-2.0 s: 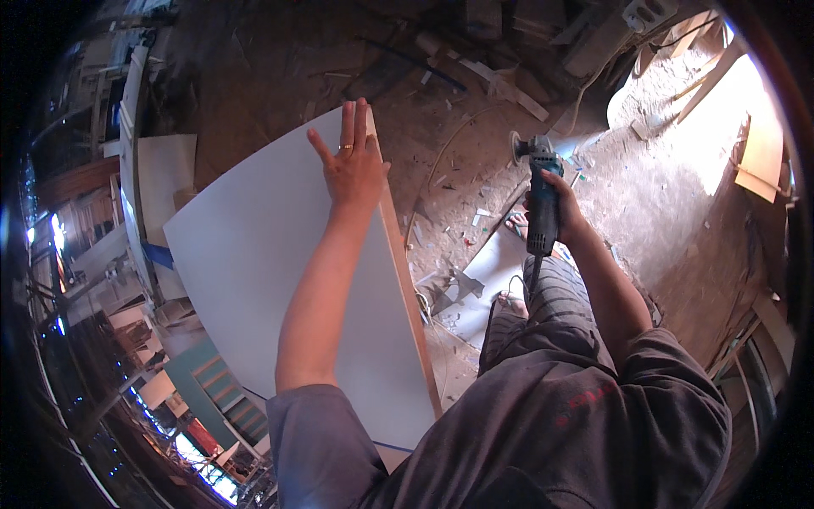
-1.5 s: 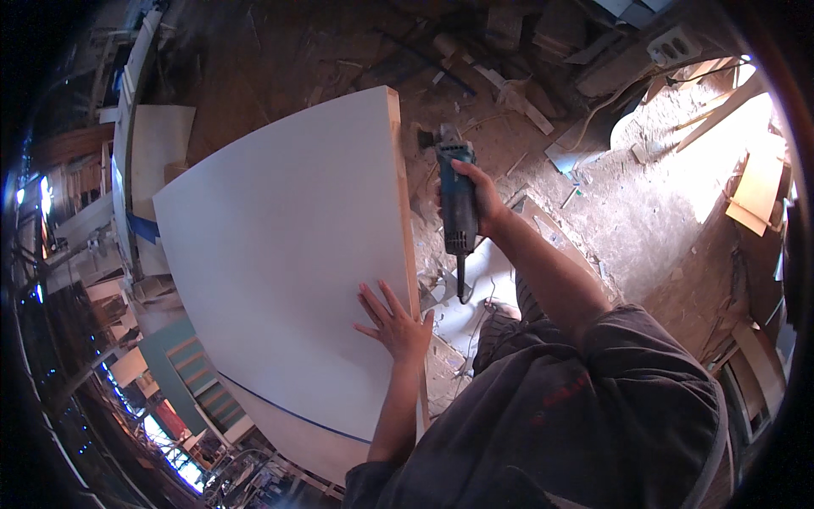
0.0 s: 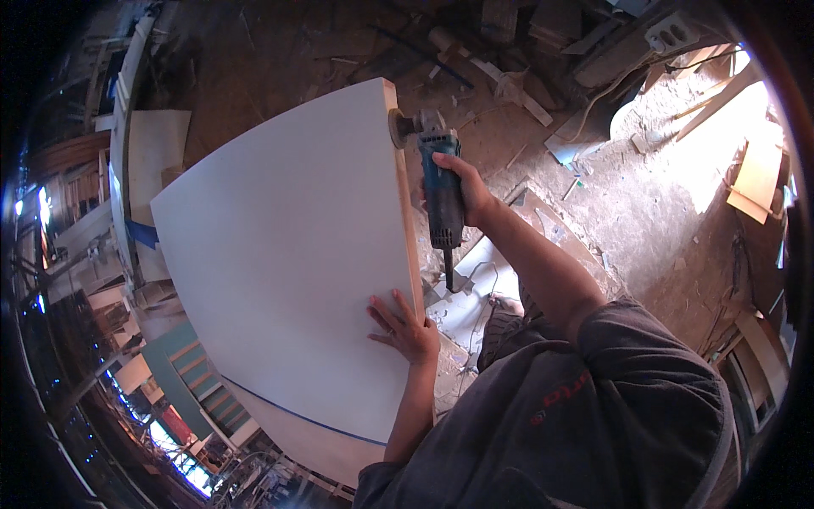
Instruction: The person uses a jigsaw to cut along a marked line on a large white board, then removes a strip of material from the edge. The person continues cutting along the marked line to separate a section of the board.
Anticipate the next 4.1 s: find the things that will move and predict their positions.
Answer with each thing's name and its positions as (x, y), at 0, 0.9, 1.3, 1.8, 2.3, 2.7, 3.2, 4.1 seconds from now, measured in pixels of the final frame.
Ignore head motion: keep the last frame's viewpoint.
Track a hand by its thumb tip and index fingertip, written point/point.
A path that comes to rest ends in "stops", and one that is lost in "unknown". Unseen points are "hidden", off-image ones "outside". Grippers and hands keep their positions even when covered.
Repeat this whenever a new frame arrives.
teal and black corded angle grinder: (441, 185) (439, 174) (443, 209) (518, 204) (542, 193) (483, 181) (437, 133) (445, 205)
right hand: (438, 158)/(426, 174) (435, 143)/(423, 163) (439, 182)/(425, 199) (522, 181)/(505, 196) (549, 170)/(530, 185) (482, 151)/(467, 174) (433, 99)/(420, 124) (443, 175)/(428, 194)

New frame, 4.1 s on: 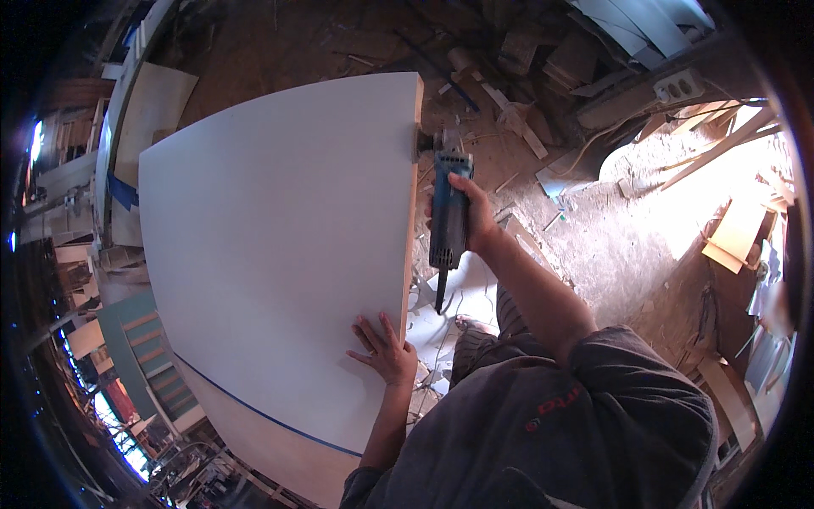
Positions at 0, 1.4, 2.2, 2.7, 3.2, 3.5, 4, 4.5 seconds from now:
teal and black corded angle grinder: (449, 204) (456, 155) (453, 193) (449, 240) (457, 274) (465, 184) (459, 151) (454, 227)
right hand: (453, 174)/(433, 191) (458, 125)/(442, 144) (458, 155)/(439, 170) (453, 210)/(434, 223) (464, 244)/(444, 255) (474, 155)/(451, 170) (462, 117)/(443, 131) (458, 196)/(439, 209)

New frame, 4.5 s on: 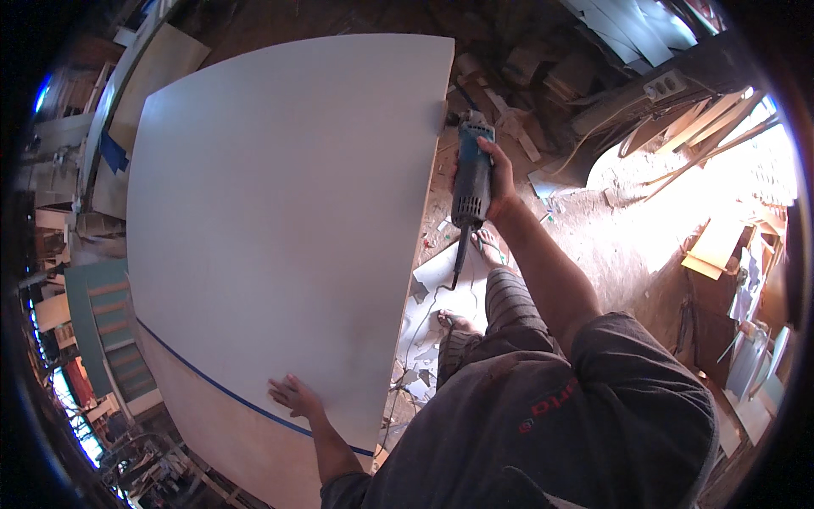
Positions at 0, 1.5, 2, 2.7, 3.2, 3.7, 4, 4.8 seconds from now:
teal and black corded angle grinder: (473, 171) (488, 146) (487, 104) (487, 135) (474, 199) (458, 263) (459, 275) (494, 89)
right hand: (480, 140)/(459, 153) (496, 118)/(475, 132) (494, 77)/(470, 91) (494, 104)/(471, 119) (482, 165)/(458, 184) (467, 228)/(442, 247) (466, 243)/(444, 261) (499, 62)/(478, 75)

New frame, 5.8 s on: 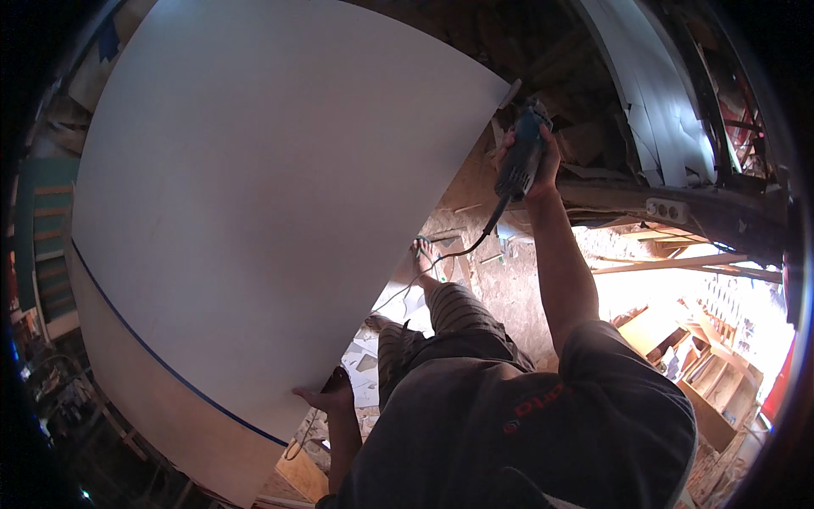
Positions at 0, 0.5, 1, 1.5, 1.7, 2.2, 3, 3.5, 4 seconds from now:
teal and black corded angle grinder: (524, 149) (511, 166) (479, 215) (514, 144) (513, 145) (506, 154) (449, 251) (397, 325) (435, 272)
left hand: (287, 388)/(305, 358) (287, 389)/(302, 356) (284, 388)/(300, 352) (288, 385)/(301, 362) (286, 385)/(299, 359) (282, 388)/(296, 355) (286, 384)/(300, 346) (284, 396)/(298, 387) (231, 369)/(207, 362)
right hand: (543, 127)/(516, 125) (533, 144)/(506, 145) (503, 186)/(474, 191) (534, 123)/(505, 127) (533, 122)/(504, 126) (526, 131)/(498, 134) (470, 223)/(442, 228) (414, 302)/(387, 305) (460, 250)/(430, 252)

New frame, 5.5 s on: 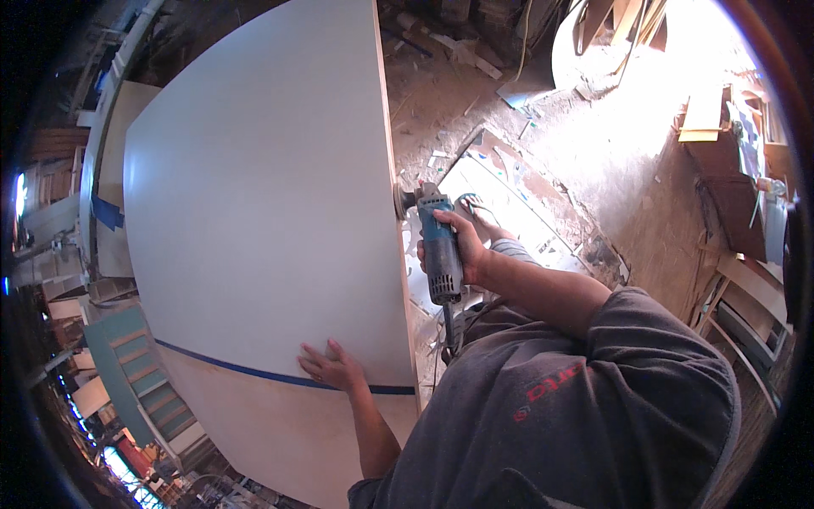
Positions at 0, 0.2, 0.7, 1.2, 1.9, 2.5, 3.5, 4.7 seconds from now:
teal and black corded angle grinder: (439, 246) (437, 206) (430, 145) (440, 257) (434, 88) (428, 51) (440, 145) (453, 250)
right hand: (437, 207)/(423, 232) (438, 170)/(421, 196) (427, 115)/(413, 138) (438, 221)/(423, 248) (433, 58)/(416, 76) (422, 24)/(406, 42) (435, 110)/(420, 134) (452, 215)/(432, 235)

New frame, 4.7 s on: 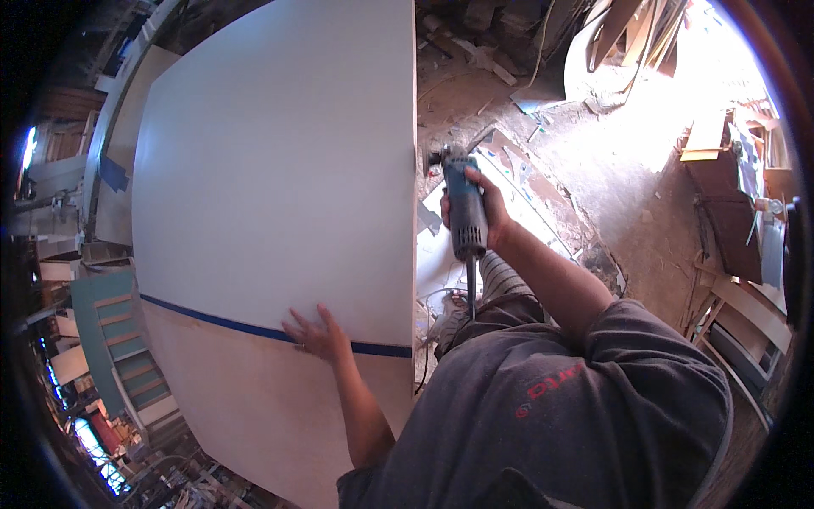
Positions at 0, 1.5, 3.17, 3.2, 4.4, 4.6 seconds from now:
teal and black corded angle grinder: (466, 204) (453, 291) (459, 51) (460, 54) (459, 39) (487, 61)
left hand: (321, 305)/(289, 311) (300, 334)/(280, 341) (310, 370)/(292, 372) (310, 370)/(291, 372) (309, 361)/(287, 361) (308, 361)/(288, 361)
right hand: (468, 168)/(445, 189) (454, 258)/(436, 278) (455, 26)/(442, 42) (455, 29)/(442, 44) (457, 16)/(445, 34) (489, 36)/(474, 52)

